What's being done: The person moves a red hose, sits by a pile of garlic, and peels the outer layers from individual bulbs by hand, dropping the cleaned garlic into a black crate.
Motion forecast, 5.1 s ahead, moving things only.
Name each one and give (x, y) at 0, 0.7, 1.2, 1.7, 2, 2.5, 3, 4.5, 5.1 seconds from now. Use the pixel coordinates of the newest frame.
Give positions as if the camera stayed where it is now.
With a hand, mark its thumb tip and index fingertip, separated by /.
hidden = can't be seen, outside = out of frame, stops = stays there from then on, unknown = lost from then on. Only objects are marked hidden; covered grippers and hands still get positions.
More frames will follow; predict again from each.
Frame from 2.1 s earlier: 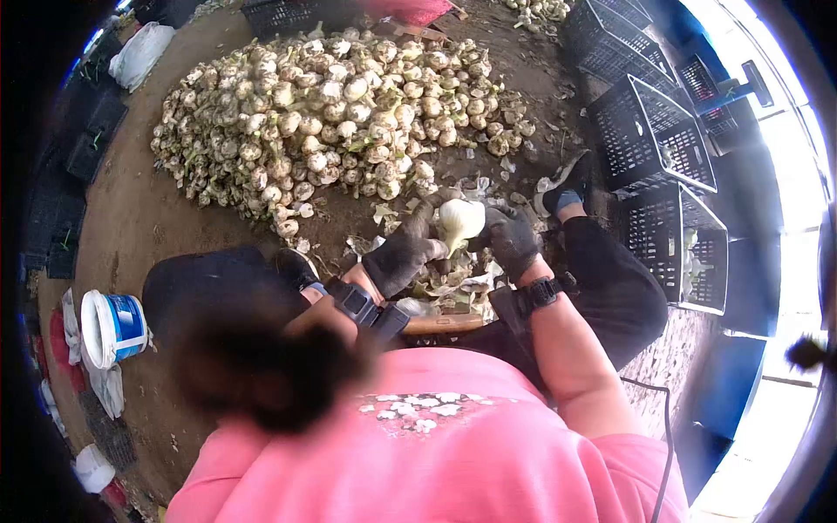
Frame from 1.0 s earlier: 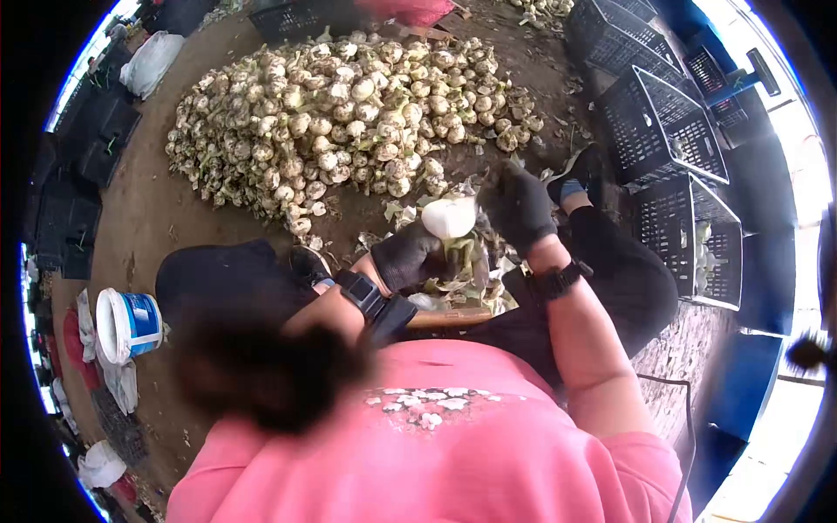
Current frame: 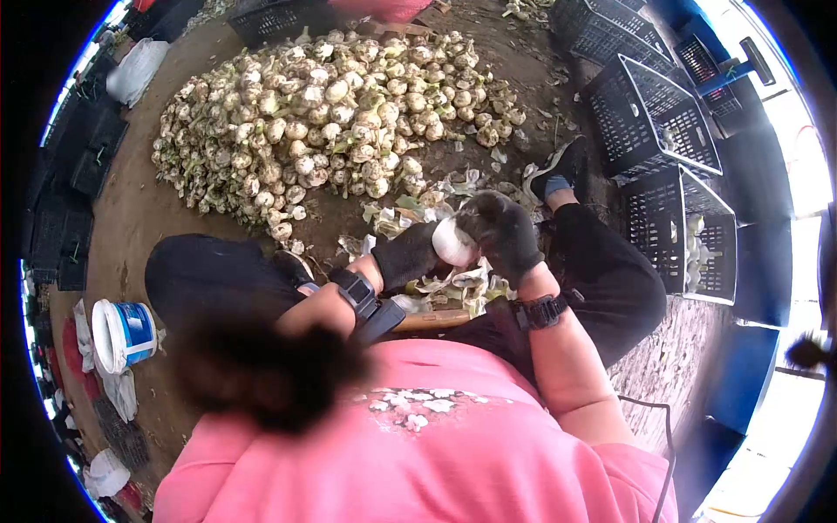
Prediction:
garlic bulb: (454, 242) (645, 243) (723, 248) hidden hidden hidden hidden hidden hidden
garlic bulb: hidden hidden hidden hidden hidden (400, 181) (398, 199) (413, 192) (456, 211)
left hand: (464, 248)/(471, 240) (444, 212)/(447, 205) (459, 235)/(462, 230) (409, 230)/(413, 217) (385, 227)/(389, 218) (376, 170)/(389, 176) (371, 197)/(376, 178) (404, 223)/(397, 171) (402, 226)/(427, 199)
right hand: (471, 215)/(475, 204) (444, 245)/(460, 189) (714, 221)/(704, 204) (439, 147)/(452, 138) (428, 133)/(439, 126) (403, 192)/(402, 163) (382, 215)/(401, 164) (410, 208)/(424, 210) (426, 198)/(414, 199)

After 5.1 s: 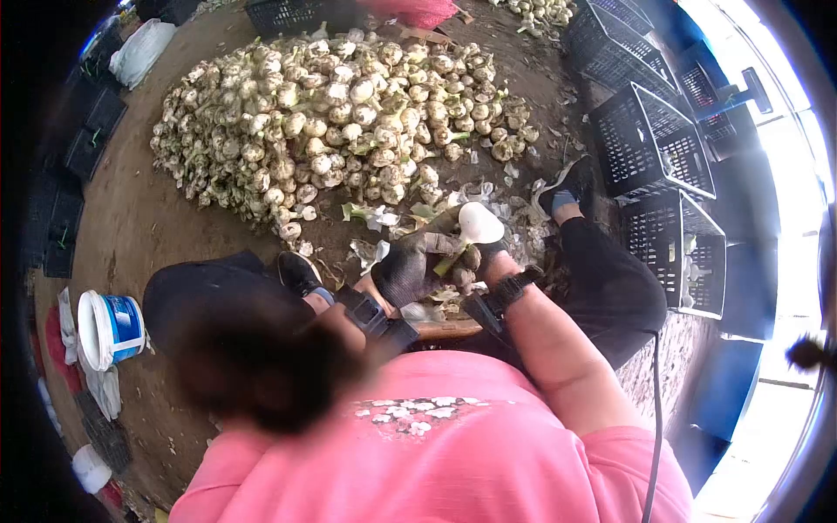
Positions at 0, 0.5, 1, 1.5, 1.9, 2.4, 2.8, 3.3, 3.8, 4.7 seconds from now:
garlic bulb: hidden hidden hidden hidden (453, 195) (439, 217) (442, 221) (460, 212) (472, 235) (434, 223)
left hand: (452, 237)/(472, 212) (478, 232)/(490, 210) (451, 232)/(455, 226) (436, 212)/(426, 179) (439, 203)/(456, 188) (425, 203)/(423, 181) (426, 201)/(426, 183) (436, 216)/(447, 175) (419, 227)/(425, 218) (432, 241)/(437, 205)
right hand: (451, 208)/(440, 208) (504, 206)/(493, 205) (573, 165)/(572, 153) (471, 159)/(470, 155) (451, 201)/(456, 166) (430, 237)/(441, 175) (429, 244)/(444, 181) (477, 203)/(464, 186) (478, 206)/(462, 204) (450, 224)/(460, 218)

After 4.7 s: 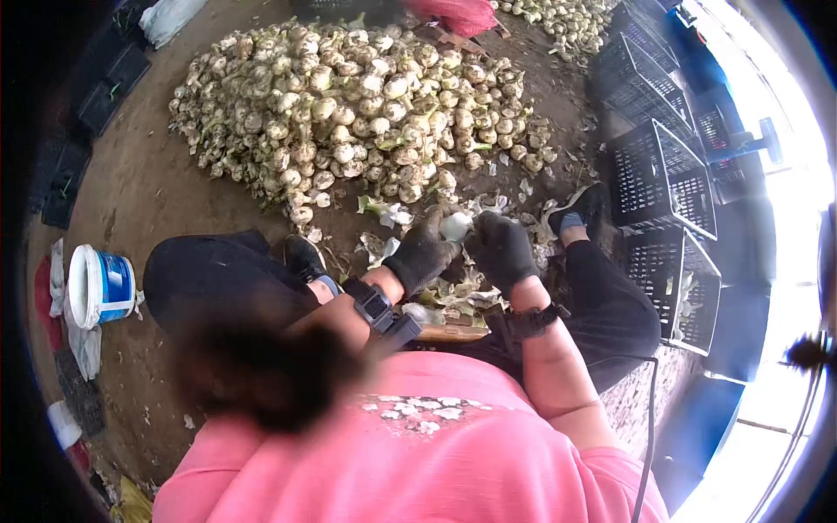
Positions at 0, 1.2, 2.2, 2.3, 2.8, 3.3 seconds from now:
garlic bulb: (455, 228) (494, 219) hidden hidden hidden hidden
garlic bulb: hidden hidden hidden hidden (460, 213) (476, 227)
left hand: (451, 245)/(460, 211) (483, 229)/(499, 231) (429, 222)/(433, 213) (430, 218)/(434, 210) (451, 186)/(444, 177) (451, 208)/(460, 185)
right hand: (471, 231)/(481, 227) (510, 217)/(498, 210) (434, 131)/(440, 108) (438, 136)/(448, 114) (461, 219)/(464, 183) (474, 234)/(483, 201)

